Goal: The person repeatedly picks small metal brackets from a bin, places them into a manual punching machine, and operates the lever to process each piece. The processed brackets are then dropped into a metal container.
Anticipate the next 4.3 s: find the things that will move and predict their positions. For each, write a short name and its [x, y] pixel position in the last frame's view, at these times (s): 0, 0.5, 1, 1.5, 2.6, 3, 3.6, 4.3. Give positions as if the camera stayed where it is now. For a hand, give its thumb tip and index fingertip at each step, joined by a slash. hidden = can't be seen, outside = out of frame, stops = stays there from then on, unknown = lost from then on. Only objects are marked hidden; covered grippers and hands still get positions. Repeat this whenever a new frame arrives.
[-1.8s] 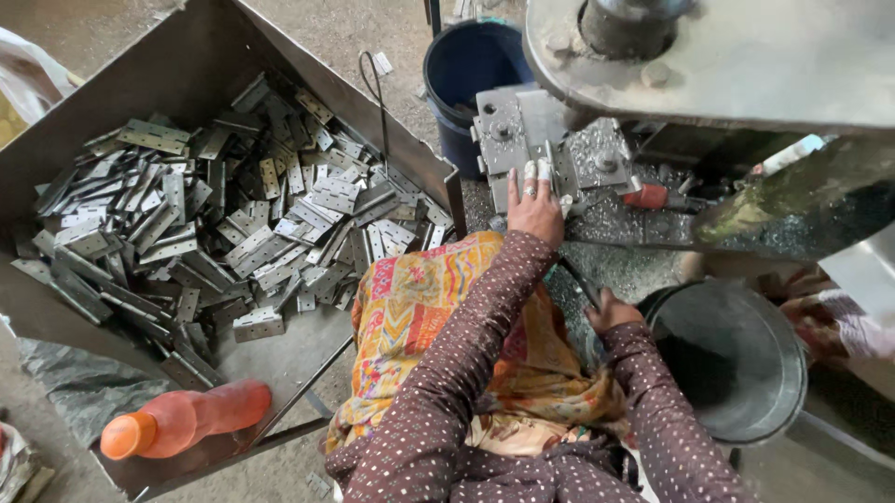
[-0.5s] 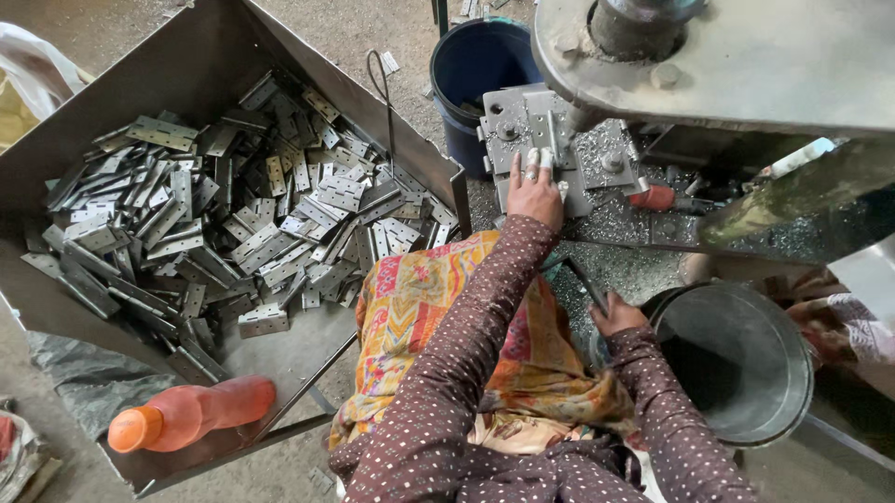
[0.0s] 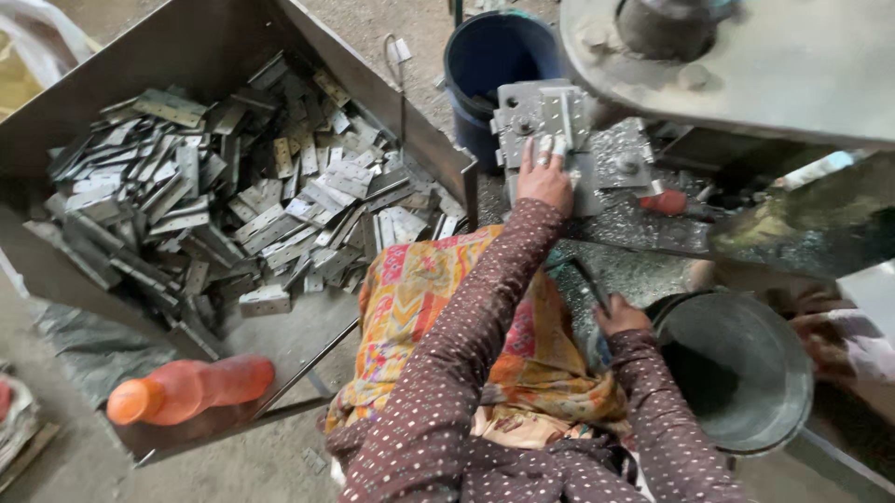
metal press lever handle: [593, 286] [616, 262] [622, 263] [620, 262] [621, 259] [620, 259] [614, 269] [606, 272]
steel hinge bracket: hidden hidden hidden hidden [330, 243] [331, 245] [456, 177] [554, 180]
left hand: [570, 176]/[563, 173] [384, 219]/[363, 198] [349, 219]/[343, 209] [382, 228]/[363, 190] [369, 252]/[336, 246] [359, 248]/[340, 250] [492, 197]/[464, 178] [562, 218]/[574, 193]
right hand: [594, 305]/[615, 300] [611, 289]/[636, 280] [614, 289]/[637, 279] [615, 287]/[636, 276] [616, 285]/[642, 278] [617, 285]/[644, 278] [614, 293]/[639, 290] [607, 297]/[630, 292]

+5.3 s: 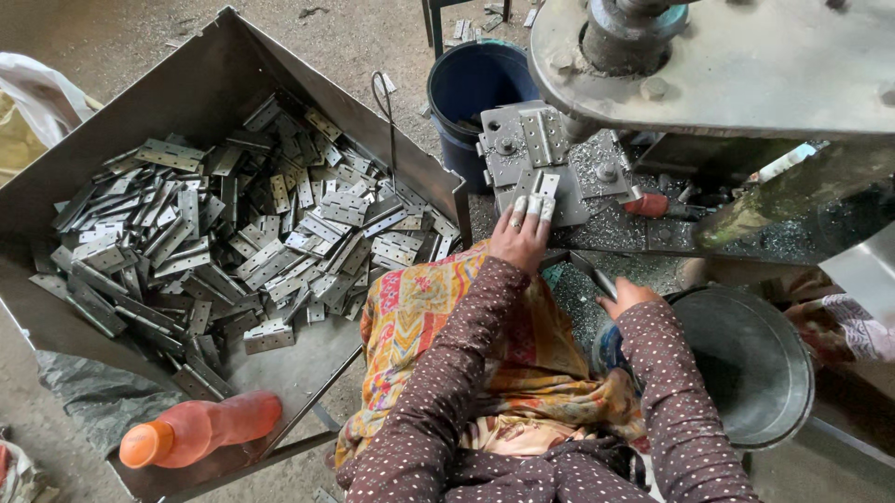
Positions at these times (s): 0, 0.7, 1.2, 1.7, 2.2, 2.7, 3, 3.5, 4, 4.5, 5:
metal press lever handle: [594, 275] [597, 278] [592, 275] [583, 293] [591, 288] [590, 277] [588, 288] [586, 293] [595, 264] stops
steel hinge bracket: [544, 137] [544, 137] [544, 137] [544, 137] [538, 116] [531, 107] hidden hidden hidden hidden hidden
steel hinge bracket: [537, 190] [534, 197] [553, 185] [549, 181] [549, 165] [541, 153] [546, 147] [538, 139] [566, 210] [555, 205] [532, 188]
left hand: [541, 224]/[547, 201] [528, 233]/[526, 204] [558, 219]/[554, 203] [555, 214]/[548, 197] [554, 195]/[546, 185] [548, 185]/[540, 179] [548, 195]/[541, 190] [548, 187]/[541, 188] [571, 239]/[565, 223] [546, 205]/[543, 191] [536, 204]/[533, 184]
right hand: [600, 300]/[619, 295] [601, 300]/[620, 294] [600, 302]/[619, 294] [587, 313]/[603, 309] [590, 310]/[608, 309] [594, 307]/[614, 302] [588, 314]/[605, 311] [589, 316]/[606, 312] [606, 263]/[631, 250] [608, 263]/[633, 253] [608, 267]/[628, 257]

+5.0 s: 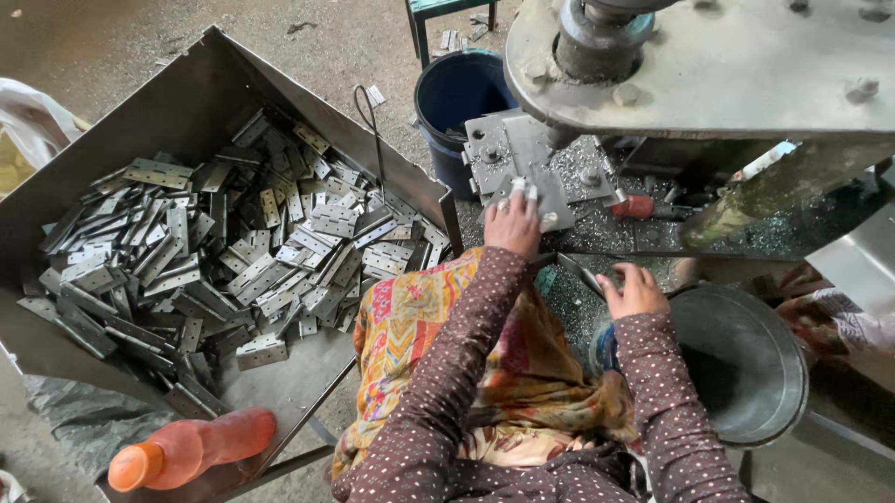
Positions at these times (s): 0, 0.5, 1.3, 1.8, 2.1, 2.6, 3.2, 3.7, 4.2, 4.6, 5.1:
metal press lever handle: [582, 274] [583, 271] [586, 285] [581, 293] [584, 286] [586, 275] [587, 281] [595, 283] [597, 279] [597, 274] [589, 276]
steel hinge bracket: [523, 196] [545, 196] [541, 178] [538, 169] [536, 167] [537, 157] [534, 145] [531, 138] stops
left hand: [528, 212]/[525, 191] [551, 230]/[541, 219] [546, 211]/[539, 211] [541, 204]/[535, 198] [540, 207]/[533, 199] [540, 203]/[536, 202] [539, 197]/[534, 199] [491, 200]/[486, 181] [388, 250]/[364, 222] [373, 247]/[373, 237] [519, 218]/[516, 200]
right hand: [601, 274]/[620, 264] [599, 279]/[617, 271] [589, 319]/[610, 314] [586, 317]/[602, 313] [586, 312]/[604, 306] [588, 306]/[609, 298] [588, 311]/[610, 307] [594, 307]/[615, 297] stops

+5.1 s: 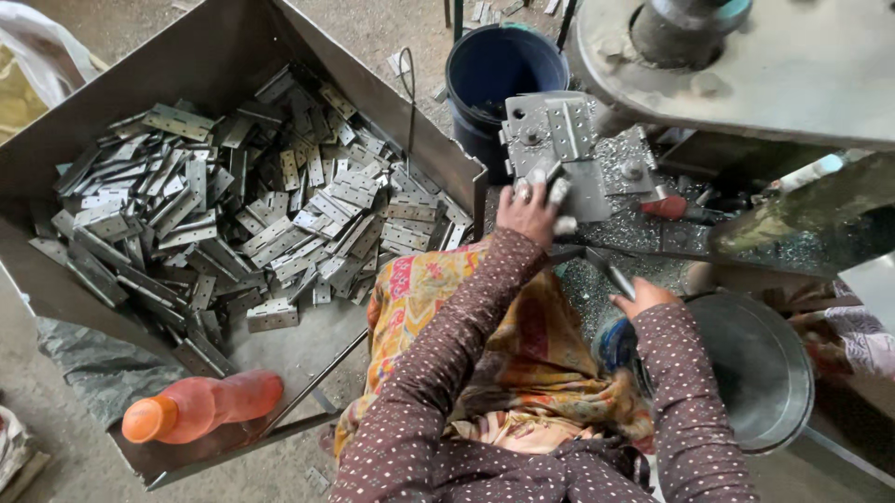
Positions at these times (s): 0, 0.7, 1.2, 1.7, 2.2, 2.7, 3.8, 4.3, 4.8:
metal press lever handle: [610, 272] [608, 281] [603, 290] [604, 280] [606, 284] [601, 278] [599, 289] [594, 293] [617, 262]
steel hinge bracket: [571, 131] [571, 131] [571, 131] [571, 131] [568, 121] [561, 114] hidden hidden hidden
steel hinge bracket: [547, 179] [578, 205] [577, 177] [571, 176] [576, 174] [572, 167] [567, 149] [564, 135] [593, 205]
left hand: [549, 207]/[547, 188] [579, 239]/[570, 220] [580, 209]/[569, 200] [581, 211]/[566, 198] [581, 205]/[569, 193] [577, 196]/[565, 186] [575, 191]/[562, 178] [566, 185]/[556, 186] [592, 235]/[586, 219]
right hand: [610, 299]/[634, 294] [607, 301]/[627, 295] [604, 309]/[620, 308] [603, 306]/[619, 304] [605, 313]/[623, 309] [601, 305]/[622, 303] [600, 311]/[619, 304] [597, 316]/[614, 315] [632, 264]/[652, 255]

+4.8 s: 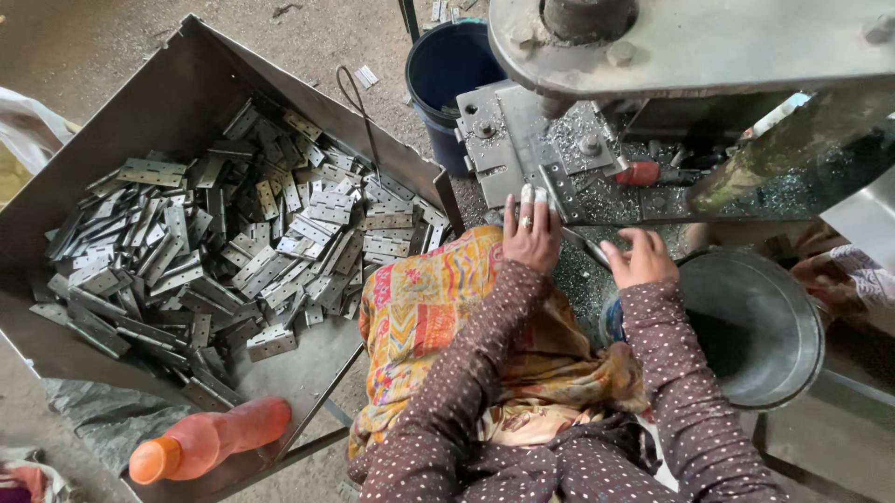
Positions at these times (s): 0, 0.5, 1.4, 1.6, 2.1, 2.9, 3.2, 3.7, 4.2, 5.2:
metal press lever handle: [589, 247] [582, 255] [580, 251] [584, 256] [583, 270] [581, 268] [576, 278] [583, 273] [580, 277] [598, 262]
steel hinge bracket: [554, 194] [546, 197] [535, 166] [534, 164] [535, 169] [529, 157] [524, 155] [527, 133] [522, 122] [518, 119]
left hand: [558, 224]/[549, 209] [535, 198]/[528, 186] [541, 203]/[534, 196] [539, 196]/[531, 191] [540, 200]/[532, 195] [534, 190]/[528, 180] [532, 190]/[524, 182] [535, 183]/[525, 179] [536, 169]/[530, 162] [370, 219]/[374, 203]
right hand: [602, 247]/[622, 235] [599, 253]/[624, 243] [597, 260]/[616, 254] [590, 269]/[611, 261] [589, 299]/[608, 289] [586, 297]/[606, 290] [583, 301]/[600, 297] [584, 302]/[602, 295] [590, 295]/[609, 291] [598, 287]/[615, 277]

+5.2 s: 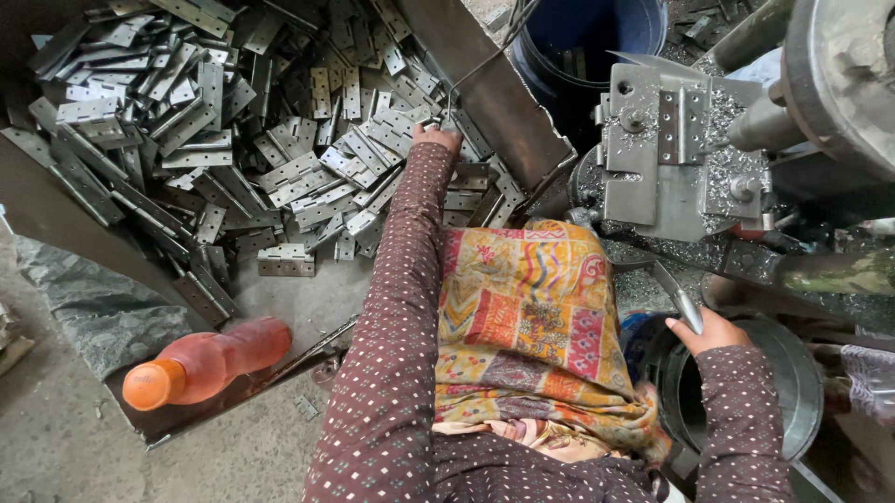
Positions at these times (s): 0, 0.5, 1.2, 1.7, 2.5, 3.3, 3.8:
metal press lever handle: [678, 298] [668, 290] [672, 299] [660, 294] [651, 297] [657, 295] [657, 291]
steel hinge bracket: [682, 124] [682, 124] [682, 124] [682, 124] [682, 124] [680, 87] hidden
steel hinge bracket: [442, 123] [488, 155] [675, 211] [682, 174] [678, 177] [675, 146] [685, 131]
left hand: [449, 162]/[458, 145] [481, 174]/[466, 154] [667, 258]/[661, 230] [670, 214]/[665, 188] [673, 219]/[662, 202] [666, 186]/[653, 178] [673, 193]/[655, 188]
right hand: [671, 324]/[688, 318] [663, 316]/[685, 314] [665, 318]/[688, 314] [653, 320]/[670, 321] [645, 322]/[662, 323] [653, 326]/[669, 325] [648, 323]/[670, 324]

